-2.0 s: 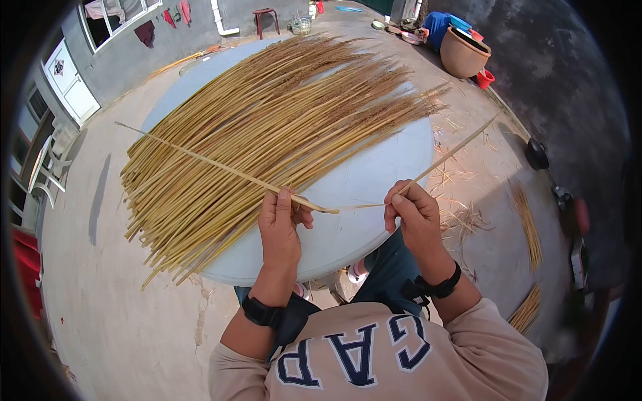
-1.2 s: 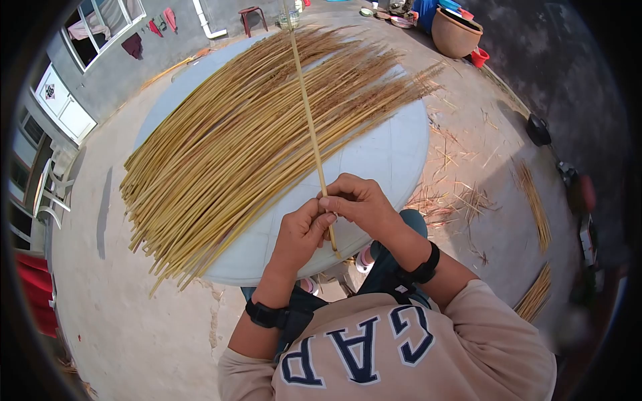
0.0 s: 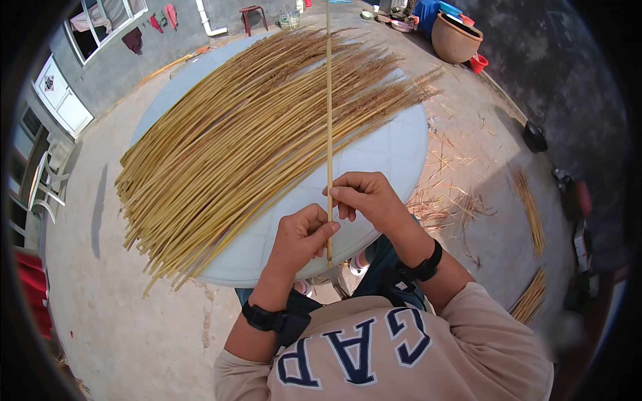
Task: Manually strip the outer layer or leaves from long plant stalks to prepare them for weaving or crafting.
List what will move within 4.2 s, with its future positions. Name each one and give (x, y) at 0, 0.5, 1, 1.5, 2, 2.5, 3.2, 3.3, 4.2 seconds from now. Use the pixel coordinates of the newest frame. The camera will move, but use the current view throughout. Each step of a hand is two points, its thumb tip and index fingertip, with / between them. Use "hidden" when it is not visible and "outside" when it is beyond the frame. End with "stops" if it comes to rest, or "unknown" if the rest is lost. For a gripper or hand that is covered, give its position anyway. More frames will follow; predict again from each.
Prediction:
long yellow reed stalk: (329, 125) (324, 127) (248, 148) (238, 176) (244, 178) (214, 176) (220, 186) (225, 181) (266, 165)
left hand: (337, 224)/(326, 233) (337, 227)/(333, 232) (314, 204)/(311, 209) (295, 198)/(301, 207) (291, 196)/(299, 204) (257, 193)/(267, 191) (258, 195)/(270, 195) (264, 195)/(277, 195) (309, 208)/(309, 199)
right hand: (334, 189)/(329, 195) (335, 193)/(329, 200) (321, 220)/(325, 219) (356, 191)/(354, 196) (406, 161)/(392, 166) (346, 235)/(347, 230) (359, 228)/(359, 227) (350, 234)/(350, 230) (321, 223)/(326, 229)

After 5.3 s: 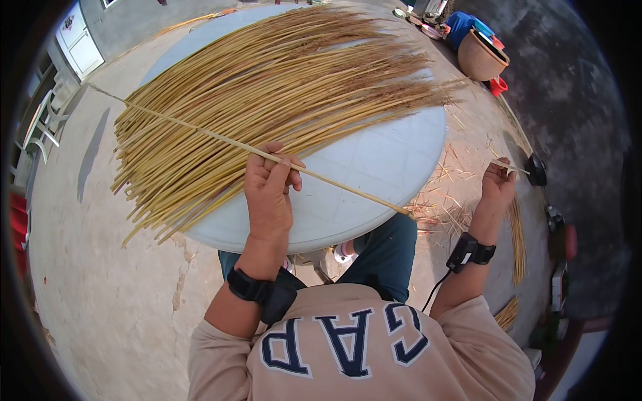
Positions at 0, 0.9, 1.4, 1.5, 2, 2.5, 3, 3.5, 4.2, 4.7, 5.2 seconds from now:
long yellow reed stalk: (251, 149) (298, 134) (300, 135) (302, 135) (306, 135) (301, 136) (301, 137) (297, 137) (299, 139) (307, 141) (299, 142)
left hand: (285, 160)/(280, 145) (322, 171)/(321, 156) (321, 170)/(322, 148) (322, 171)/(321, 147) (326, 177)/(325, 152) (322, 172)/(324, 150) (309, 166)/(315, 157) (311, 174)/(318, 164) (311, 163)/(313, 162) (317, 167)/(321, 168) (328, 178)/(321, 171)
right hand: (516, 171)/(507, 161) (336, 215)/(337, 218) (334, 213)/(337, 219) (333, 212)/(337, 219) (335, 211)/(333, 220) (337, 209)/(339, 216) (334, 208)/(338, 212) (337, 212)/(342, 210) (338, 211)/(338, 211) (341, 218)/(335, 218) (342, 210)/(342, 207)

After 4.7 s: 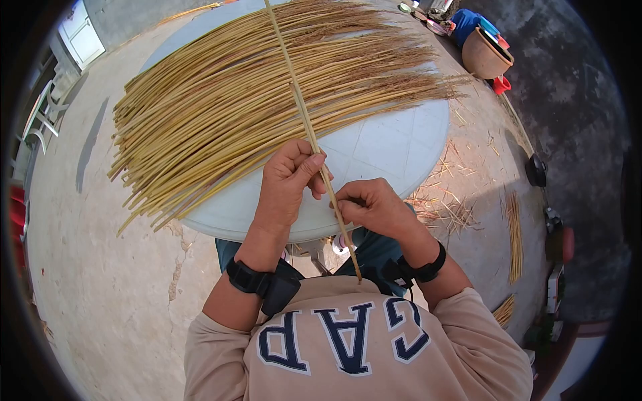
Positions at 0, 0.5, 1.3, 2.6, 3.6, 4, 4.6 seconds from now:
long yellow reed stalk: (309, 127) (302, 128) (271, 127) (264, 146) (285, 129) (278, 124) (293, 132)
left hand: (319, 153)/(323, 155) (330, 165)/(323, 158) (302, 144)/(303, 136) (258, 140)/(271, 139) (298, 142)/(310, 138) (298, 144)/(307, 137) (305, 147)/(313, 140)
right hand: (342, 207)/(336, 207) (343, 199)/(343, 195) (488, 147)/(471, 138) (462, 145)/(452, 146) (348, 213)/(346, 212) (352, 214)/(351, 213) (352, 215)/(346, 216)

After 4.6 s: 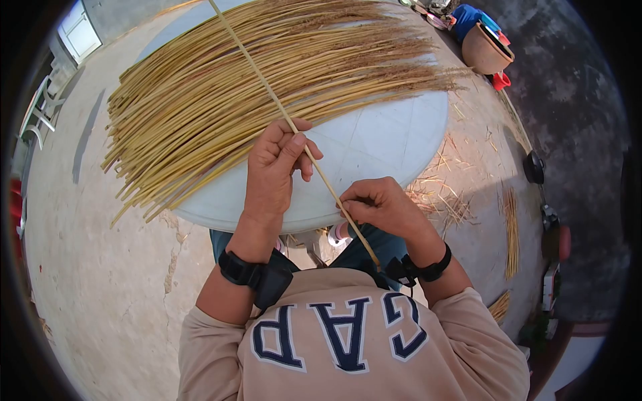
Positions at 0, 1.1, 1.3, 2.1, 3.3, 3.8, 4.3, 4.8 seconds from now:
long yellow reed stalk: (288, 118) (270, 138) (275, 141) (264, 125) (271, 134) (269, 134) (262, 147) (359, 116)
short reed end piece: hidden hidden hidden hidden hidden (424, 164) (377, 243) (480, 186)
left hand: (300, 134)/(308, 126) (261, 124)/(265, 122) (262, 123)/(266, 122) (273, 122)/(277, 124) (255, 124)/(267, 127) (259, 127)/(271, 130) (235, 126)/(240, 103) (359, 177)/(366, 167)
right hand: (348, 205)/(342, 206) (372, 212)/(360, 215) (383, 221)/(372, 222) (386, 210)/(377, 214) (410, 182)/(398, 196) (431, 175)/(415, 180) (400, 228)/(394, 217) (361, 237)/(357, 230)

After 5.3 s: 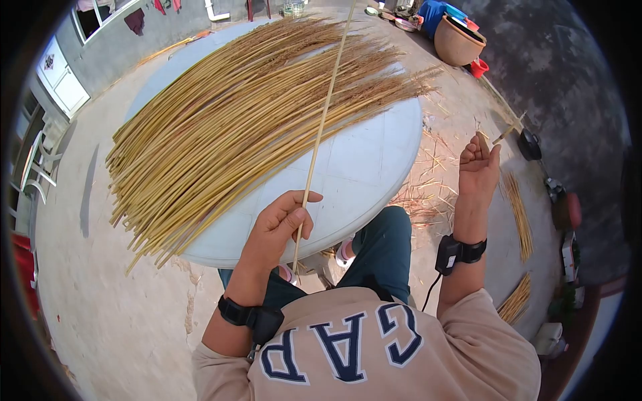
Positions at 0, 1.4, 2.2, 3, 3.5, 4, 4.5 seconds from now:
long reed stalk with dry leaves: hidden hidden hidden hidden (208, 111) (209, 110) (216, 64)
left hand: (304, 210)/(317, 200) (119, 212)/(117, 207) (128, 196)/(126, 189) (107, 207)/(106, 217) (97, 218)/(96, 232) (106, 217)/(104, 233) (129, 207)/(132, 221)
right hand: (489, 138)/(478, 129) (358, 168)/(352, 164) (359, 166)/(354, 163) (357, 169)/(354, 165) stops

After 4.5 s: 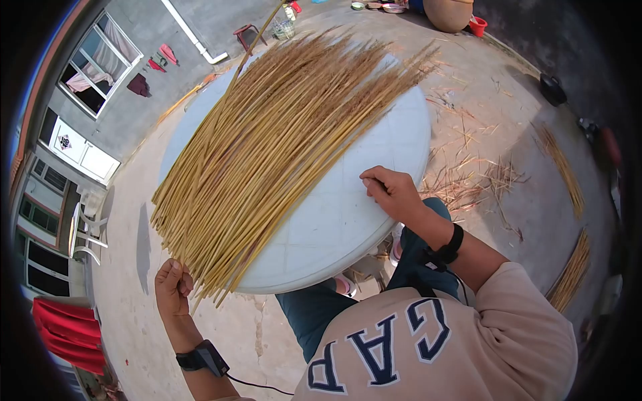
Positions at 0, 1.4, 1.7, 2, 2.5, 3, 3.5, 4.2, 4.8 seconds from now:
long reed stalk with dry leaves: (214, 125) (408, 138) (402, 135) (368, 137) (337, 129) (315, 137) (313, 137) (369, 100) (388, 103)
dry brown leaf strip: hidden hidden (407, 141) (382, 171) (368, 211) (374, 219) (372, 234) hidden hidden
left hand: (177, 261)/(183, 271) (291, 242)/(291, 245) (287, 241)/(289, 246) (280, 240)/(284, 244) (273, 238)/(278, 244) (270, 238)/(274, 243) (270, 237)/(274, 241) (324, 229)/(325, 224) (326, 232)/(322, 228)
right hand: (367, 183)/(365, 179) (398, 154)/(388, 158) (394, 154)/(384, 160) (386, 167)/(377, 175) (378, 212)/(367, 223) (380, 217)/(370, 228) (382, 218)/(371, 223) (333, 207)/(329, 204) (331, 221)/(329, 219)

